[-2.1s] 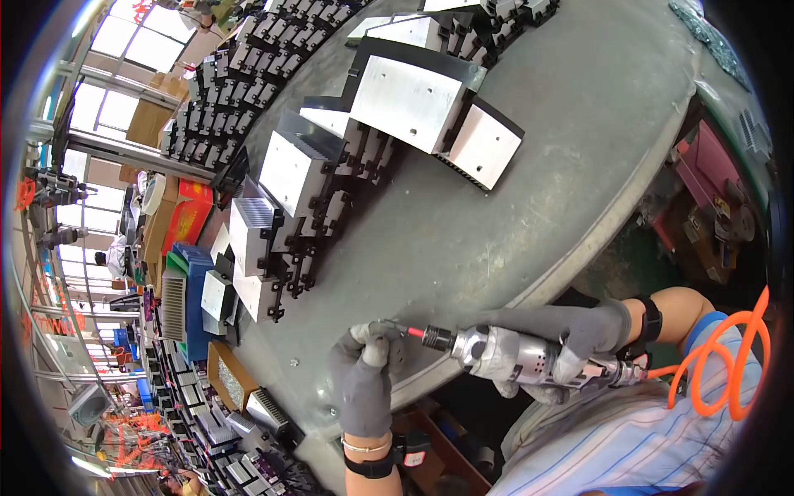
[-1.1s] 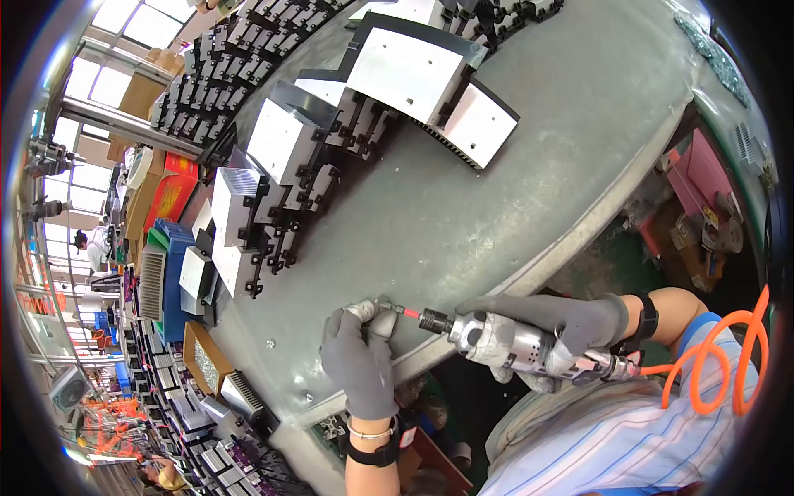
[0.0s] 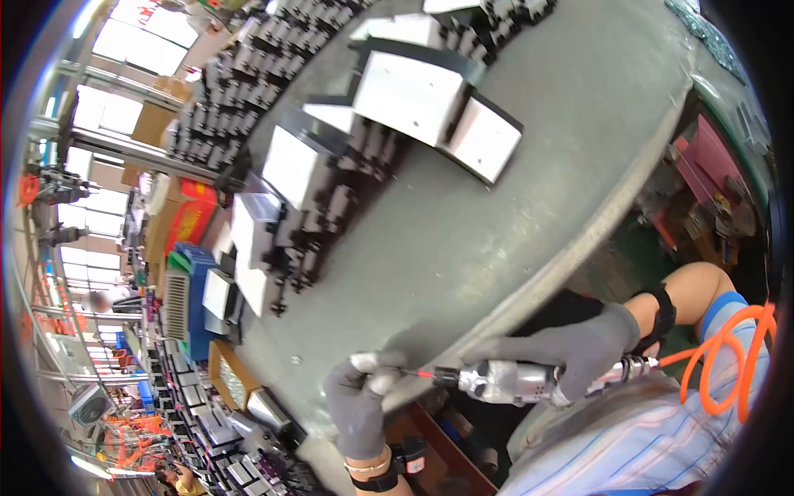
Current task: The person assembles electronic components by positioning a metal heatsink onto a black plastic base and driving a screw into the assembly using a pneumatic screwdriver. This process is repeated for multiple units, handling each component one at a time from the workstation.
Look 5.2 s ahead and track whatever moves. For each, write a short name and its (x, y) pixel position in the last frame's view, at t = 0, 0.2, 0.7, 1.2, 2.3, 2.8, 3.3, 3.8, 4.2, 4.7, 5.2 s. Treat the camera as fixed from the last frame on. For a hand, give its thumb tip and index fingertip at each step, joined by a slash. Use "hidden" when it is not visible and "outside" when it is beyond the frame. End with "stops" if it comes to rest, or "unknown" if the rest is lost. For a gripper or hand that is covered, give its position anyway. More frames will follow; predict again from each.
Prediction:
silver pneumatic screwdriver: (521, 382) (527, 382) (563, 345) (572, 344) (542, 352) (545, 352) (543, 352) (540, 377) (527, 397) (524, 410) (526, 408)
metal heatsink on black base: (254, 228) (254, 228) (260, 215) (385, 339) (399, 341) (394, 326) (395, 319) (385, 314) stops
small silver screw: (401, 371) (403, 373) (415, 306) (449, 304) (436, 315) (437, 319) hidden hidden hidden hidden hidden
left hand: (393, 371)/(394, 360) (394, 375)/(402, 358) (275, 241)/(235, 176) (425, 375)/(376, 299) (416, 347)/(420, 305) (459, 355)/(409, 293) (457, 346)/(410, 285) (302, 359)/(279, 358) (329, 365)/(323, 363) (376, 398)/(379, 385) (371, 396)/(400, 391)
right hand: (556, 405)/(460, 369) (569, 404)/(465, 375) (607, 377)/(500, 332) (610, 370)/(521, 319) (564, 374)/(496, 335) (569, 372)/(502, 340) (567, 380)/(502, 336) (564, 402)/(494, 349) (555, 420)/(483, 371) (557, 432)/(472, 381) (559, 426)/(476, 381)

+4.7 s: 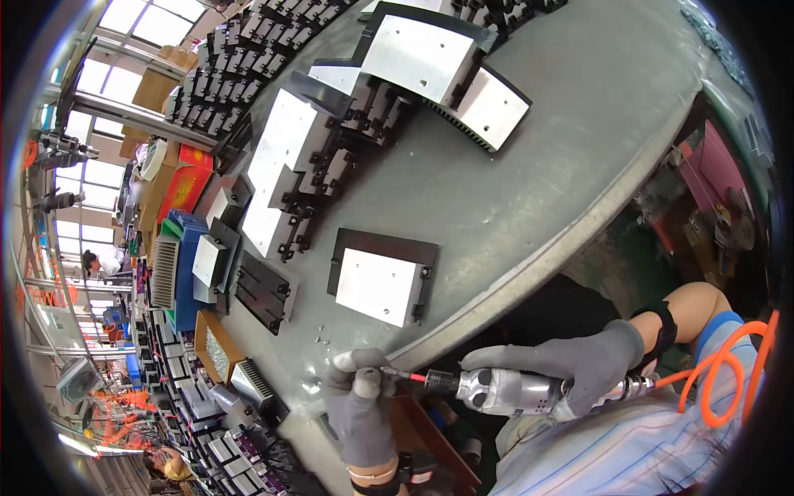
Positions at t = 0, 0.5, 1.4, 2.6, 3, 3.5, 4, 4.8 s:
silver pneumatic screwdriver: (521, 393) (522, 391) (539, 351) (572, 325) (542, 361) (521, 389) (532, 385) (571, 356)
metal heatsink on black base: (378, 283) (378, 283) (383, 282) (384, 256) (379, 266) stops
small silver screw: (380, 368) (386, 368) (420, 311) hidden hidden hidden hidden hidden
small silver screw: hidden hidden hidden hidden hidden (365, 360) (401, 369) (441, 319)
left hand: (363, 370)/(367, 357) (359, 367)/(390, 365) (439, 329)/(393, 250) (412, 275)/(342, 257) (323, 340)/(308, 338) (349, 352)/(339, 342) (396, 370)/(401, 355) (409, 327)/(390, 253)
right hand: (555, 418)/(467, 359) (556, 413)/(470, 359) (562, 382)/(489, 321) (588, 363)/(522, 289) (567, 394)/(491, 329) (549, 405)/(473, 338) (558, 408)/(472, 347) (610, 388)/(515, 328)

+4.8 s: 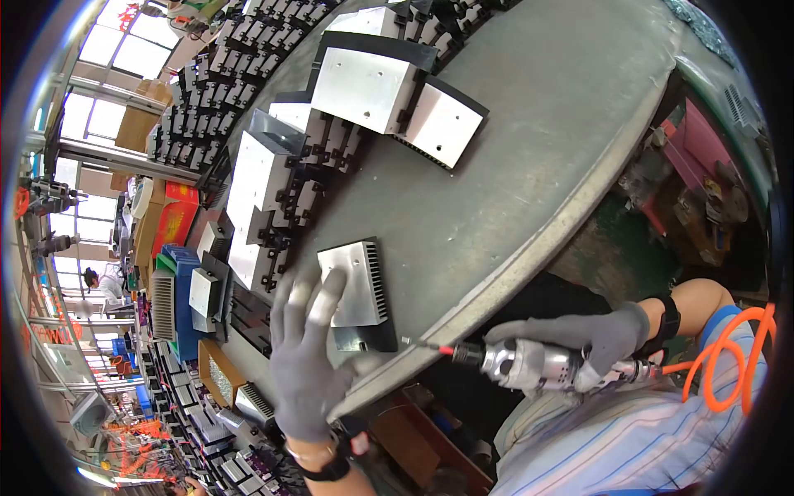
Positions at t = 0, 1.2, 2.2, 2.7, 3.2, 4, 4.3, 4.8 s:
silver pneumatic screwdriver: (540, 367) (538, 350) (495, 374) (513, 377) (534, 374) (516, 390) stops
metal heatsink on black base: (354, 289) (388, 292) (213, 379) stops
metal heatsink on black base: (252, 322) (252, 322) (242, 319) (238, 335) (332, 341) (394, 292) stops
small silver screw: (407, 340) (424, 301) hidden hidden hidden hidden hidden hidden
left hand: (381, 347)/(354, 282) (426, 322)/(395, 254) (277, 348)/(254, 319) (260, 352)/(238, 329) (292, 361)/(289, 329) (272, 348)/(270, 347) (352, 377)/(359, 356) (362, 375)/(394, 370)
right hand: (581, 397)/(484, 342) (553, 375)/(483, 319) (518, 407)/(455, 343) (535, 409)/(467, 343) (573, 412)/(475, 330) (559, 420)/(462, 359) (555, 424)/(459, 367) (553, 423)/(465, 367)

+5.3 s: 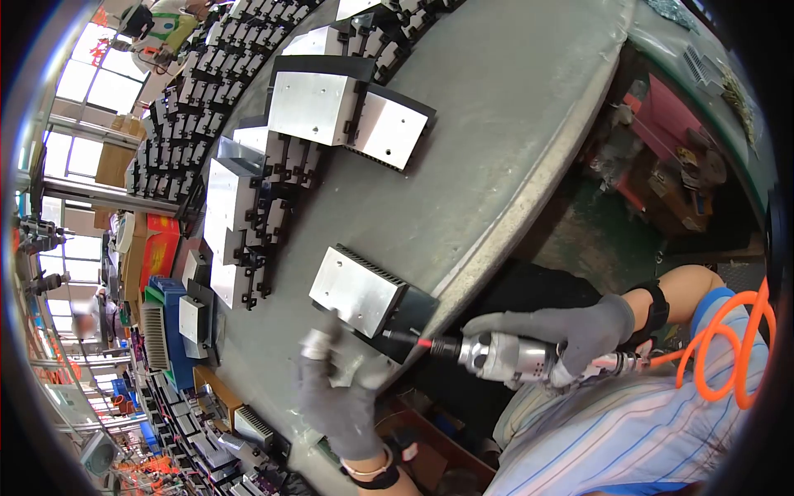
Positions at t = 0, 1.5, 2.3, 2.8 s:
silver pneumatic screwdriver: (521, 360) (540, 358) (472, 373) (476, 372)
metal heatsink on black base: (365, 295) (294, 367) hidden hidden
left hand: (381, 357)/(342, 326) (305, 380)/(251, 362) (290, 364)/(281, 360) (288, 366)/(285, 359)
right hand: (554, 384)/(464, 332) (566, 392)/(481, 316) (499, 402)/(424, 357) (514, 393)/(419, 354)

